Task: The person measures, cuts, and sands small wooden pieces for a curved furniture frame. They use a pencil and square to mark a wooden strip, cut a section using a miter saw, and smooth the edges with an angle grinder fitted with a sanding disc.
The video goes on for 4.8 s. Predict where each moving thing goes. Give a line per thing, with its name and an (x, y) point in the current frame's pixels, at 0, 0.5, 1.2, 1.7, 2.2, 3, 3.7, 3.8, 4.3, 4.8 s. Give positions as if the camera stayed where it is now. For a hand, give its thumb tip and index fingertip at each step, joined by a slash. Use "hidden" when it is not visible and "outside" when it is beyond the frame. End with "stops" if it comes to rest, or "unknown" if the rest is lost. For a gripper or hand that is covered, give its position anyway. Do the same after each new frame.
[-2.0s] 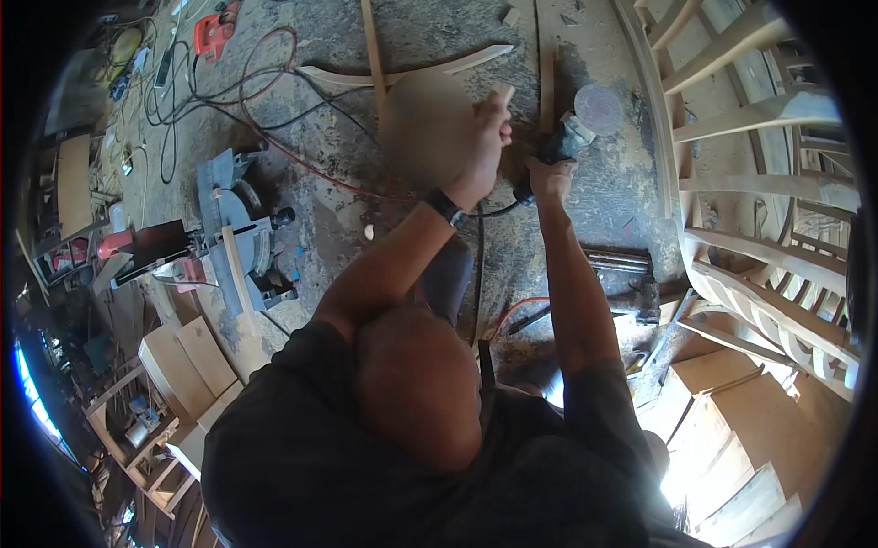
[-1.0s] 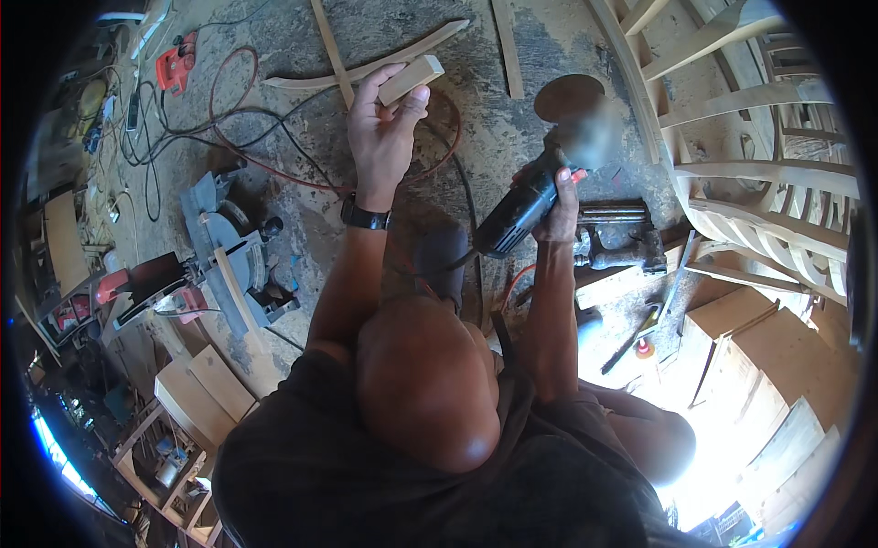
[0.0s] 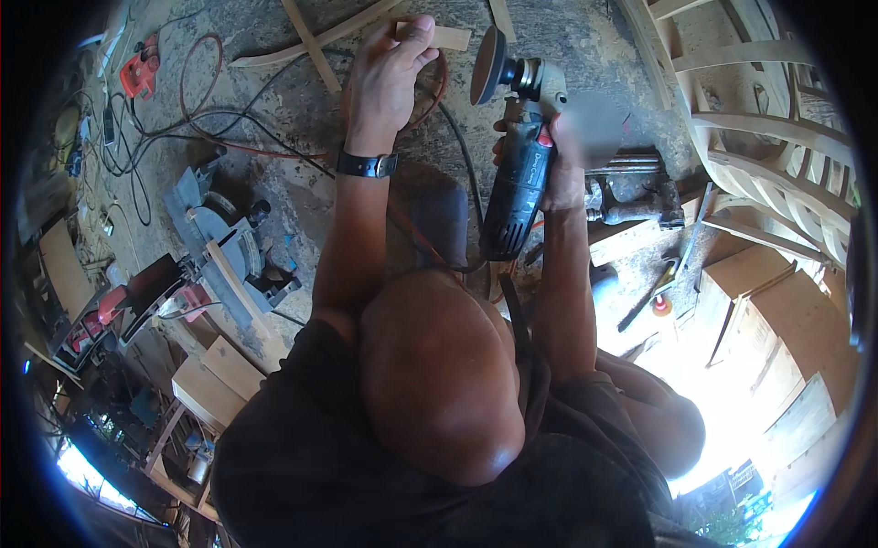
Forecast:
small wooden block: (436, 37) (453, 47) (465, 54) (457, 44) (453, 44) (462, 48) (462, 48) (463, 44) (469, 51) (467, 56)
left hand: (420, 20)/(431, 23) (454, 25)/(450, 38) (462, 35)/(453, 44) (451, 18)/(447, 43) (448, 17)/(440, 25) (464, 23)/(442, 49) (458, 29)/(407, 39) (458, 25)/(414, 33) (469, 31)/(404, 44) (458, 39)/(410, 41)

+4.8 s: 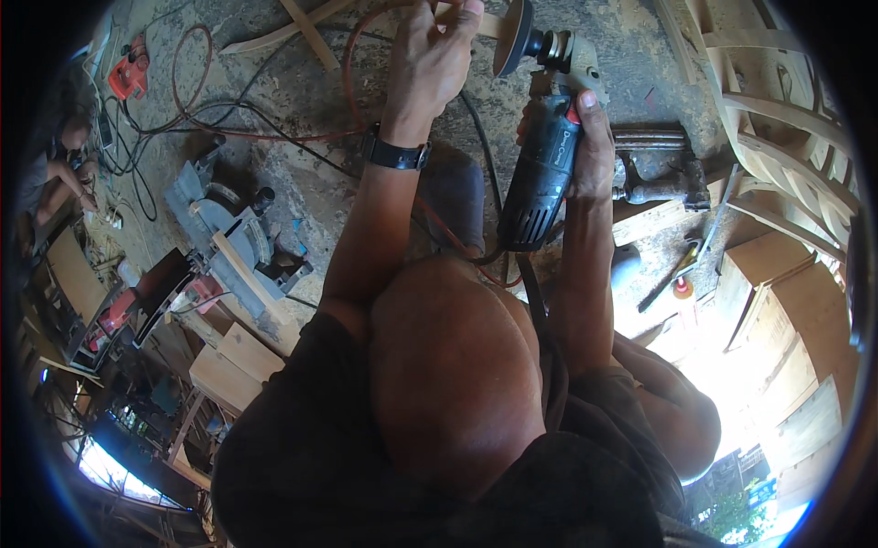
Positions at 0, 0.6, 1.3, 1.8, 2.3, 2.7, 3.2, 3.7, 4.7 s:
left hand: (467, 5)/(414, 9) outside/(467, 23) (480, 5)/(468, 30) outside/(457, 24) (474, 7)/(470, 19) (466, 1)/(458, 17) (468, 1)/(459, 17) (479, 4)/(473, 18) (474, 9)/(474, 13)

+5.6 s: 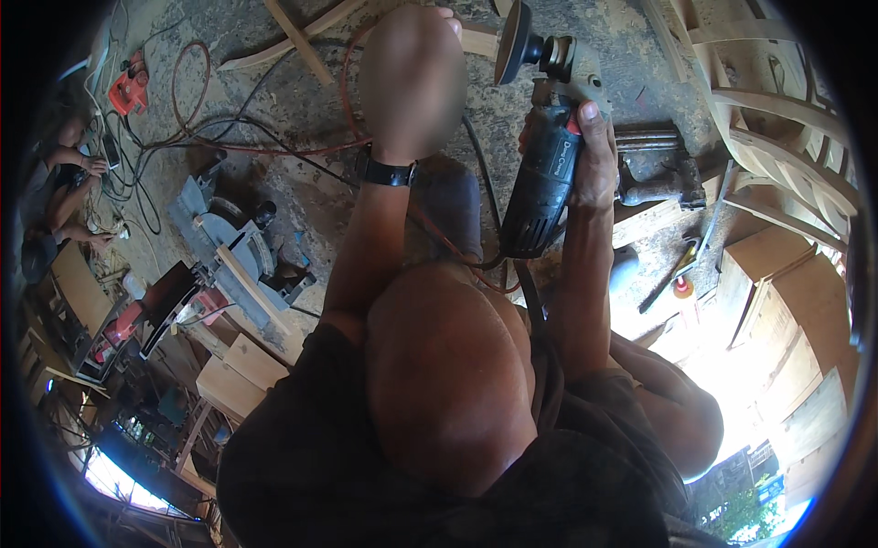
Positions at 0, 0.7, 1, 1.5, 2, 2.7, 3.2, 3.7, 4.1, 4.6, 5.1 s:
small wooden block: (473, 41) (473, 43) (468, 38) (475, 40) (474, 42) (448, 17) (400, 20) (423, 4) outside (636, 65) (738, 180)
angle grinder with sanding disc: (553, 145) (551, 147) (551, 145) (551, 147) (551, 148) (554, 139) (556, 78) (548, 73) (528, 59) (589, 52) (589, 52)
left hand: (443, 24)/(443, 17) (459, 30)/(454, 20) (451, 23)/(450, 18) (460, 26)/(455, 21) (458, 29)/(455, 22) (389, 15)/(415, 1) (355, 8)/(403, 2) outside (461, 2)/outside (633, 70)/(633, 37) (736, 189)/(745, 171)
right hand: (588, 103)/(553, 90) (583, 103)/(566, 89) (585, 103)/(567, 89) (590, 103)/(549, 94) (589, 104)/(548, 96) (584, 103)/(549, 89) (598, 62)/(542, 49) (528, 86)/(531, 87) (508, 79)/(534, 76) (585, 170)/(593, 147) (728, 198)/(735, 180)

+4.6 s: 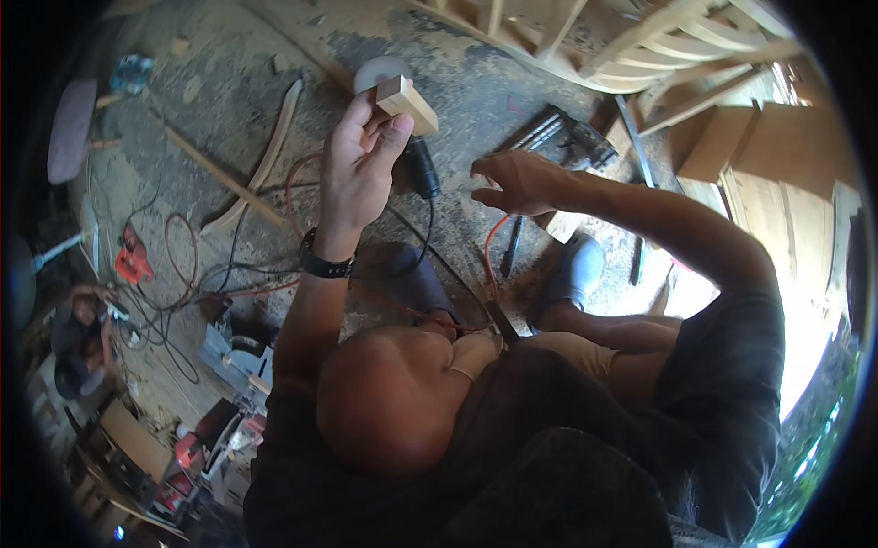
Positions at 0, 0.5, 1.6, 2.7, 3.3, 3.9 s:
small wooden block: (406, 105) (597, 103) hidden hidden hidden hidden
left hand: (398, 114)/(397, 85) (597, 112)/(600, 89) (605, 89)/(624, 63) (607, 100)/(624, 78) stops
right hand: (469, 196)/(474, 173) (599, 125)/(600, 104) (645, 66)/(645, 69) (642, 71)/(642, 72) (637, 66)/(635, 63) (629, 71)/(634, 62)

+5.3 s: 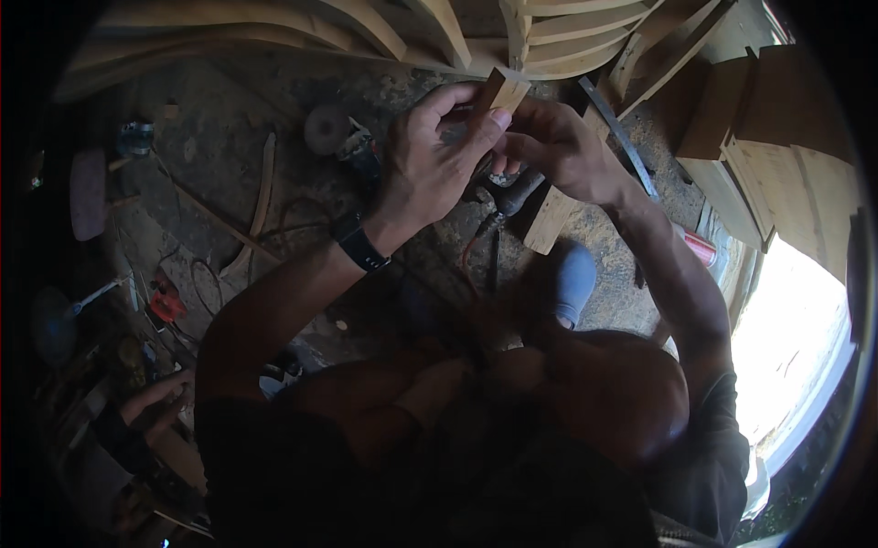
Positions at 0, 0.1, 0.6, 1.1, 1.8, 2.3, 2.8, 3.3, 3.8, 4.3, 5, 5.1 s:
small wooden block: (497, 104) (430, 107) (253, 176) (218, 202) (226, 202) (242, 193) (247, 195) (239, 201) (245, 202) stops
angle grinder with sanding disc: (359, 151) (359, 151) (371, 162) (355, 149) (337, 198) (333, 212) stops
left hand: (499, 115)/(492, 106) (444, 118)/(432, 104) (256, 181)/(254, 162) (212, 214)/(215, 193) (227, 207)/(221, 189) (245, 196)/(233, 184) (253, 199)/(241, 185) (244, 203)/(234, 189) (252, 204)/(241, 189) (250, 204)/(238, 190) (256, 208)/(243, 193) (256, 207)/(243, 193)
right hand: (494, 147)/(479, 137) (462, 179)/(458, 163) (381, 194)/(408, 156) (355, 153)/(359, 155) (337, 181)/(338, 159) (334, 156)/(332, 169) (335, 163)/(338, 173) (333, 164)/(338, 173) (329, 172)/(344, 152) (331, 164)/(338, 168) (330, 171)/(344, 155) (330, 170)/(343, 158)

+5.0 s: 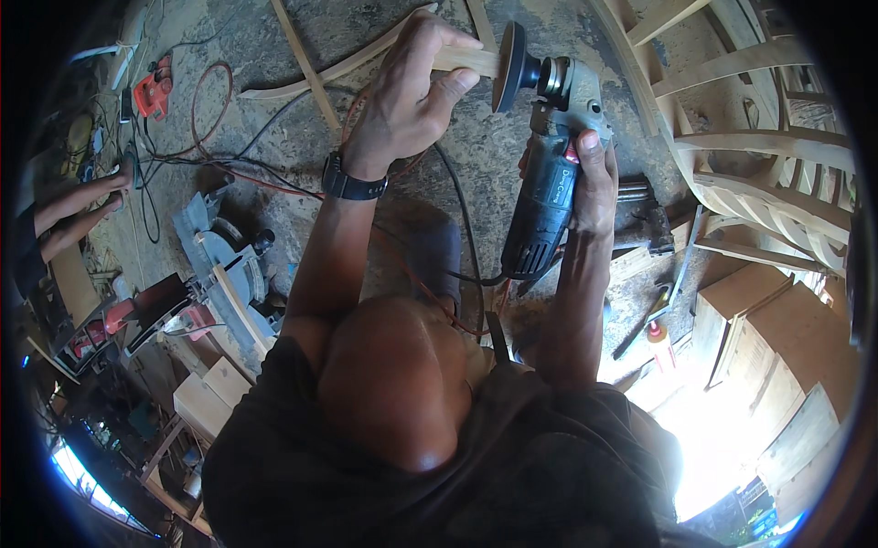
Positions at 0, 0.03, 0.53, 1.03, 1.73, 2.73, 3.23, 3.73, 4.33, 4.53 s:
small wooden block: (465, 60) (465, 60) (470, 52) (469, 56) (465, 56) (445, 44) (461, 61) (456, 60) (474, 70) (478, 73)
left hand: (477, 72)/(473, 44) (478, 72)/(474, 44) (479, 64)/(475, 36) (476, 65)/(468, 34) (476, 63)/(465, 40) (446, 55)/(444, 29) (471, 75)/(466, 45) (467, 76)/(458, 43) (487, 86)/(476, 53) (489, 88)/(477, 56)
right hand: (589, 131)/(564, 111) (591, 130)/(561, 112) (599, 127)/(558, 112) (595, 128)/(560, 111) (592, 124)/(557, 111) (604, 124)/(579, 102) (596, 128)/(582, 102) (605, 124)/(583, 105) (606, 132)/(572, 109) (611, 132)/(567, 113)

